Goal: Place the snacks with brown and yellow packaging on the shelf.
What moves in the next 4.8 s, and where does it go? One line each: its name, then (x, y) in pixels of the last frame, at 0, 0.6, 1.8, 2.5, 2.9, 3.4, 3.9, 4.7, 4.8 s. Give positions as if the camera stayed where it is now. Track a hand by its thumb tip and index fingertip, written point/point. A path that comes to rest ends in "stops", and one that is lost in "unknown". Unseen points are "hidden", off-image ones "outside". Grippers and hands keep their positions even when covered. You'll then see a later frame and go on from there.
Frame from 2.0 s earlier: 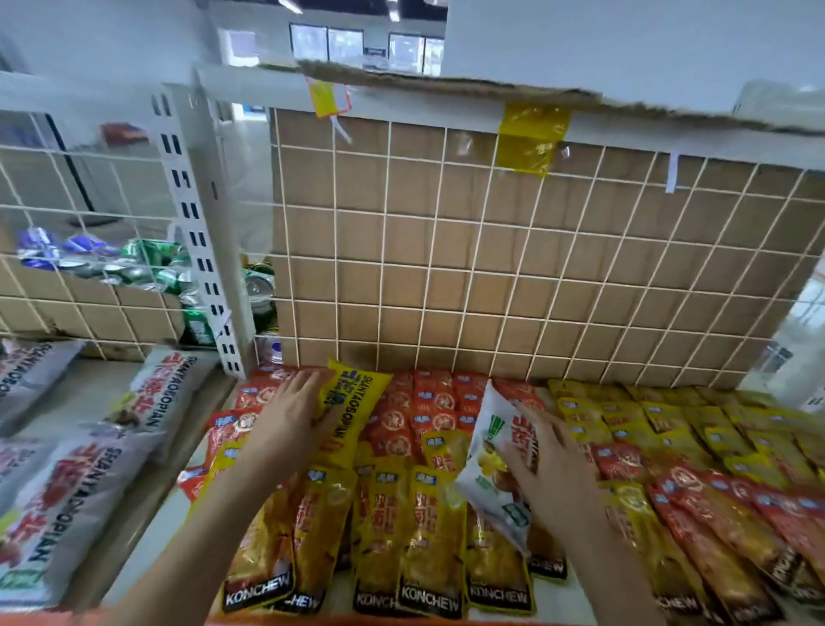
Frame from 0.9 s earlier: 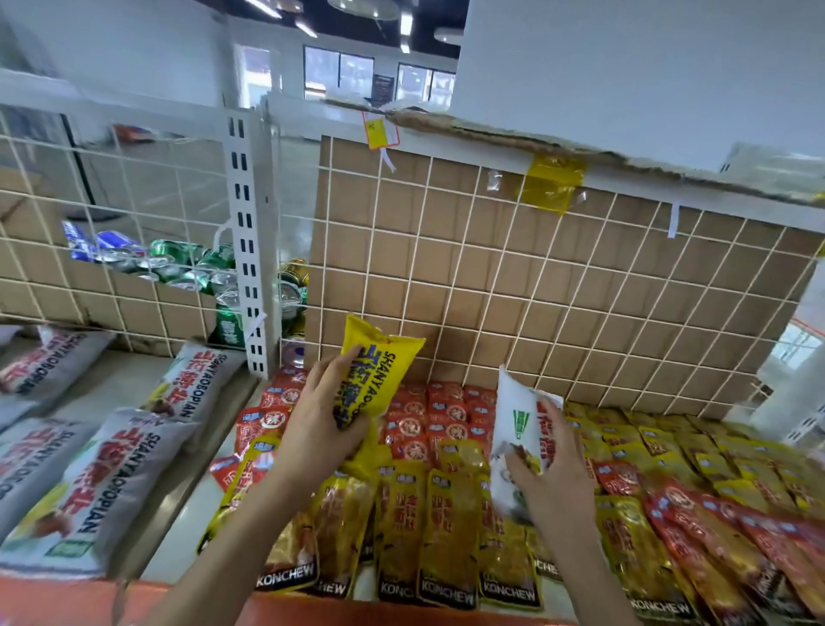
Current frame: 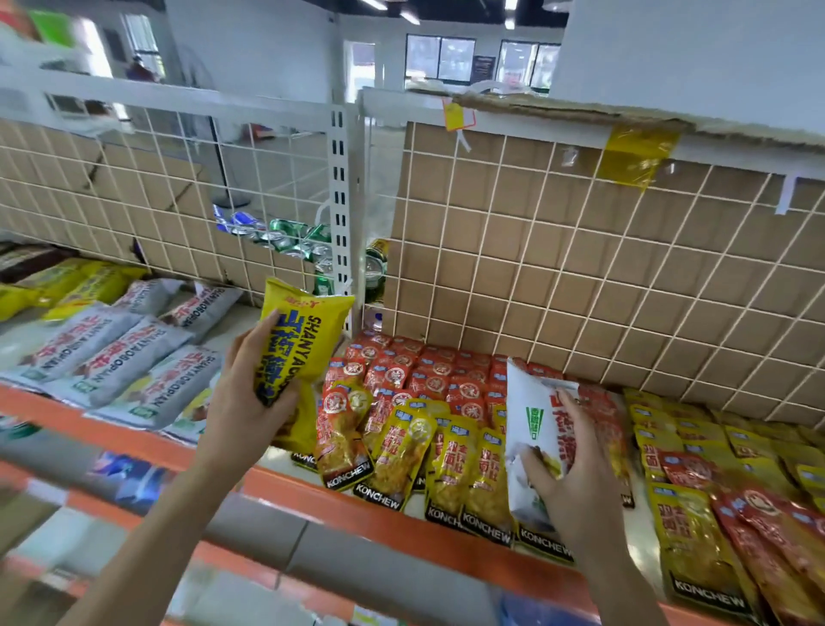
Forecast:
yellow snack bag: (297, 359) (58, 440) outside (60, 330) (47, 337) (40, 327) stops
white snack bag: (539, 441) (369, 429) (172, 300) (211, 308) (189, 299) (193, 305) (234, 315) (247, 322) (242, 319)
left hand: (300, 379)/(281, 308) (48, 464)/outside outside (43, 323)/(37, 279) (49, 317)/(51, 270) (166, 291)/(180, 263) (259, 325)/(269, 294) (262, 338)/(270, 299) (257, 337)/(273, 299)
right hand: (521, 449)/(554, 391) (370, 437)/(397, 374) (182, 313)/(214, 279) (219, 312)/(254, 292) (196, 306)/(235, 292) (262, 319)/(299, 301) (259, 328)/(292, 302) (272, 333)/(292, 305) (272, 332)/(293, 305)

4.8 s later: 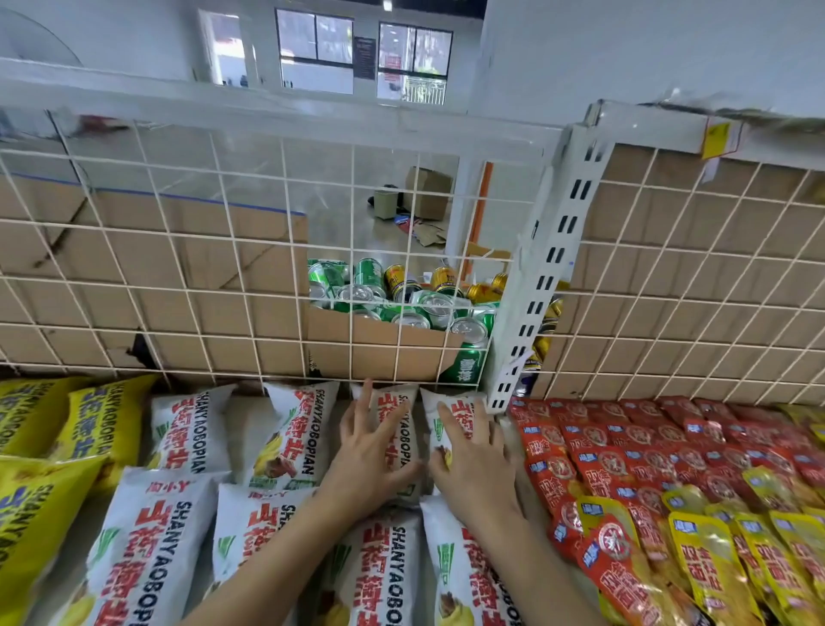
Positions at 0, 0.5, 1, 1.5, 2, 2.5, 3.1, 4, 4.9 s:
white snack bag: (191, 430) (191, 430) (191, 430) (188, 428) (224, 427) (236, 420) (242, 420) (235, 424) (235, 424)
white snack bag: (464, 568) (464, 568) (464, 568) (464, 568) (464, 568) (464, 568) (464, 568) (464, 568) (482, 606)
white snack bag: (374, 570) (374, 570) (374, 570) (374, 570) (374, 570) (374, 570) (374, 570) (374, 570) (390, 593)
left hand: (435, 460)/(415, 393) (407, 429)/(410, 408) (430, 464)/(428, 402) (224, 430)/(217, 383) (239, 433)/(243, 389) (268, 426)/(277, 389) (270, 412)/(273, 378) (330, 465)/(335, 402) (427, 613)/(373, 510)
right hand: (434, 443)/(443, 395) (445, 420)/(451, 383) (438, 417)/(441, 386) (313, 423)/(320, 375) (257, 449)/(279, 392) (267, 448)/(296, 387) (277, 426)/(301, 382) (363, 450)/(378, 405) (447, 584)/(485, 502)

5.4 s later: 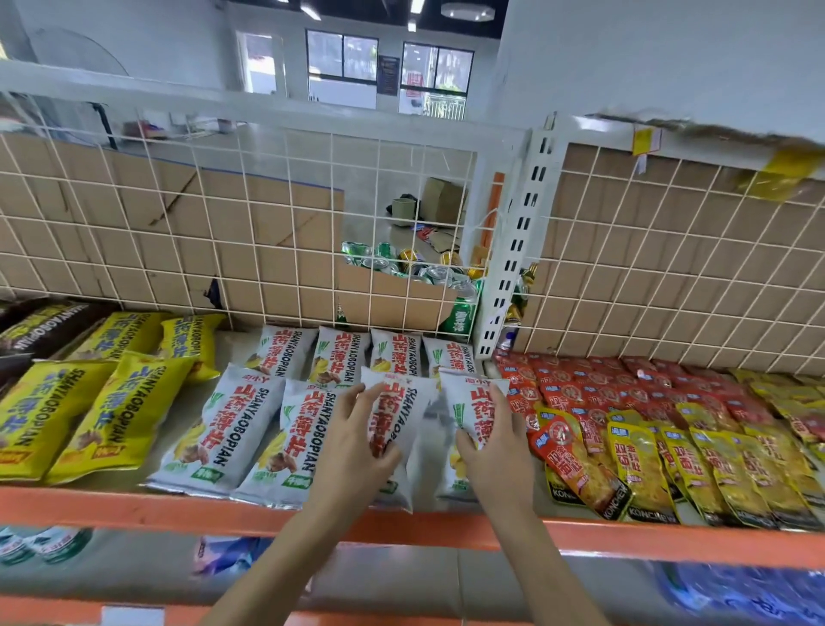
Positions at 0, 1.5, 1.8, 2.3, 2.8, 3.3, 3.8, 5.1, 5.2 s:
white snack bag: (472, 432) (461, 441) (461, 444) (459, 447) (460, 451) (461, 431) stops
white snack bag: (391, 428) (385, 434) (385, 434) (385, 434) (385, 434) (381, 434) (377, 431) (377, 439) (377, 439)
white snack bag: (297, 441) (297, 441) (297, 441) (297, 441) (297, 441) (297, 441) (297, 441) (313, 427) (313, 424)
left hand: (397, 438)/(386, 379) (452, 379)/(451, 391) (458, 382)/(458, 389) (482, 435)/(503, 411) (487, 432)/(499, 399) (378, 373)/(388, 373) (369, 373)/(374, 377) (340, 464)/(329, 411) (342, 454)/(334, 398)
right hand: (458, 425)/(490, 383) (406, 510)/(487, 459) (408, 509)/(492, 461) (405, 504)/(487, 464) (407, 503)/(481, 479) (358, 456)/(394, 401) (341, 471)/(405, 411) (310, 379)/(334, 396) (311, 376)/(332, 393)

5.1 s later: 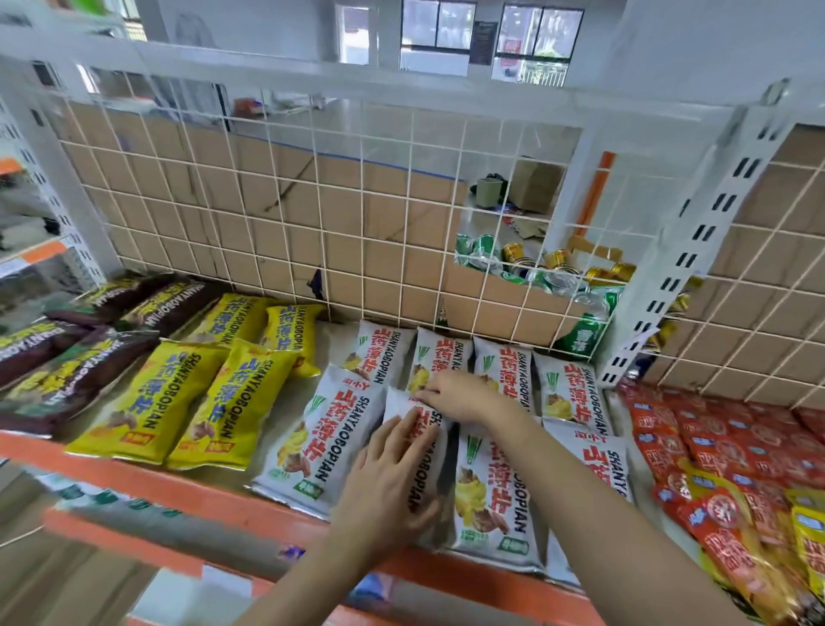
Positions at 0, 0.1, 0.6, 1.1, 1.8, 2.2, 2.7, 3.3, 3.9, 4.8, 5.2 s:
white snack bag: (416, 452) (417, 449) (421, 447) (422, 449) (418, 453) (404, 473) (404, 473) (416, 455) (417, 462) (421, 456) (423, 455)
white snack bag: (322, 436) (322, 436) (322, 436) (322, 436) (322, 436) (337, 428) (347, 428) (336, 431) stops
left hand: (446, 501)/(432, 433) (449, 490)/(439, 420) (456, 497)/(449, 414) (452, 510)/(425, 412) (428, 476)/(378, 416) (350, 469)/(313, 395) (366, 479)/(324, 427) (389, 502)/(384, 484) (334, 565)/(351, 530) (435, 517)/(440, 488) (325, 479)/(337, 423)
right hand: (412, 391)/(435, 413) (414, 388)/(435, 411) (421, 383)/(439, 397) (431, 379)/(442, 389) (420, 368)/(418, 371) (355, 370)/(369, 373) (353, 373)/(364, 384) (400, 376)/(408, 395) (402, 380)/(410, 397) (434, 375)/(434, 371) (403, 396)/(413, 363)

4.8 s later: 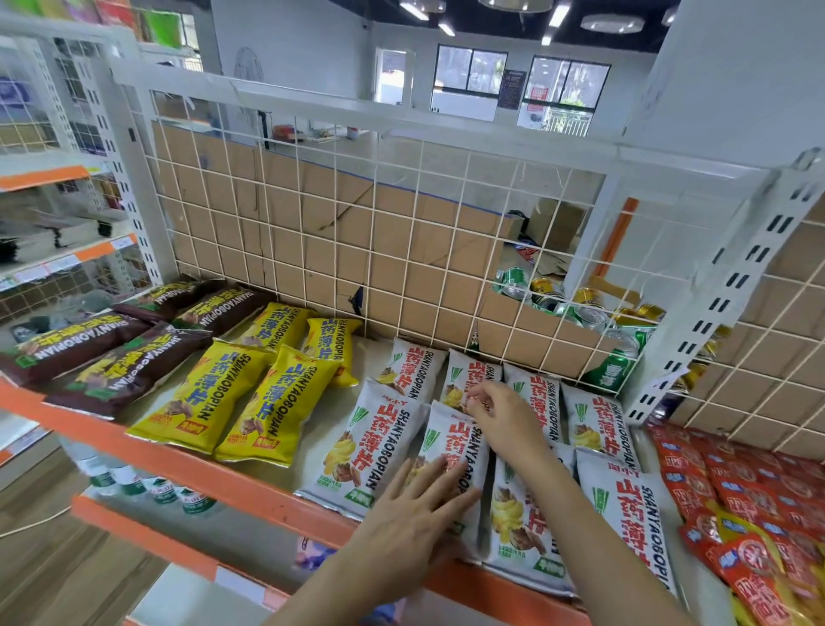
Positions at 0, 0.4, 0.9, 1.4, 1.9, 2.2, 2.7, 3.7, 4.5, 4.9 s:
yellow snack bag: (278, 405) (278, 405) (278, 405) (278, 405) (278, 405) (278, 405) (278, 405) (281, 408) (263, 402) (262, 405)
yellow snack bag: (331, 346) (331, 346) (331, 346) (323, 341) (347, 348) (350, 344) (348, 342) (327, 340) stops
yellow snack bag: (275, 328) (275, 328) (275, 328) (278, 327) (288, 329) (295, 326) (284, 322) (269, 319) stops
left hand: (468, 530)/(469, 504) (364, 482)/(377, 431) (240, 357)/(255, 336) (292, 326)/(298, 303) (300, 353)/(319, 314) (315, 331)/(327, 309) (291, 326)/(327, 313) (302, 349)/(309, 353) (291, 337)/(296, 341) (250, 345)/(254, 347)
right hand: (468, 395)/(467, 391) (440, 411)/(449, 381) (338, 361)/(368, 343) (310, 334)/(316, 305) (321, 338)/(349, 320) (322, 330)/(356, 314) (315, 339)/(339, 314) (251, 390)/(308, 358) (221, 405)/(313, 389) (175, 384)/(233, 364)

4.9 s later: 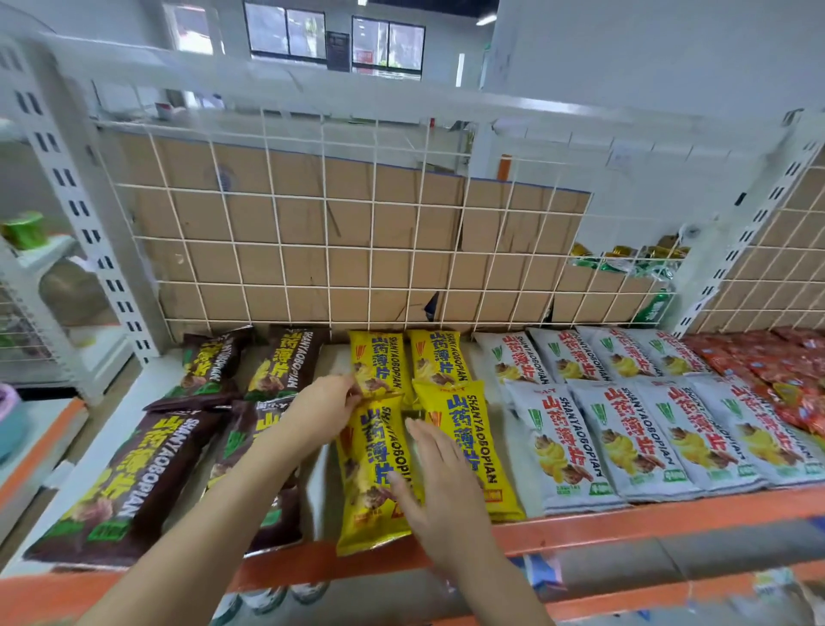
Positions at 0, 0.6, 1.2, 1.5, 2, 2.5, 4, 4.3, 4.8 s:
yellow snack bag: (376, 471) (376, 466) (383, 450) (383, 448) (379, 459) (384, 458) (384, 465) (384, 465) (386, 456)
left hand: (357, 392)/(353, 392) (376, 379)/(367, 388) (385, 373)/(383, 383) (385, 374)/(380, 384) (382, 380)/(393, 371) (424, 450)/(419, 402) (417, 370)/(413, 377) (418, 369)/(413, 376) (391, 423)/(362, 380)
right hand: (383, 465)/(401, 417) (358, 477)/(396, 409) (327, 528)/(385, 442) (341, 499)/(404, 415) (394, 449)/(413, 416) (428, 442)/(420, 392) (430, 494)/(471, 408) (432, 496)/(472, 408) (438, 492)/(479, 407)

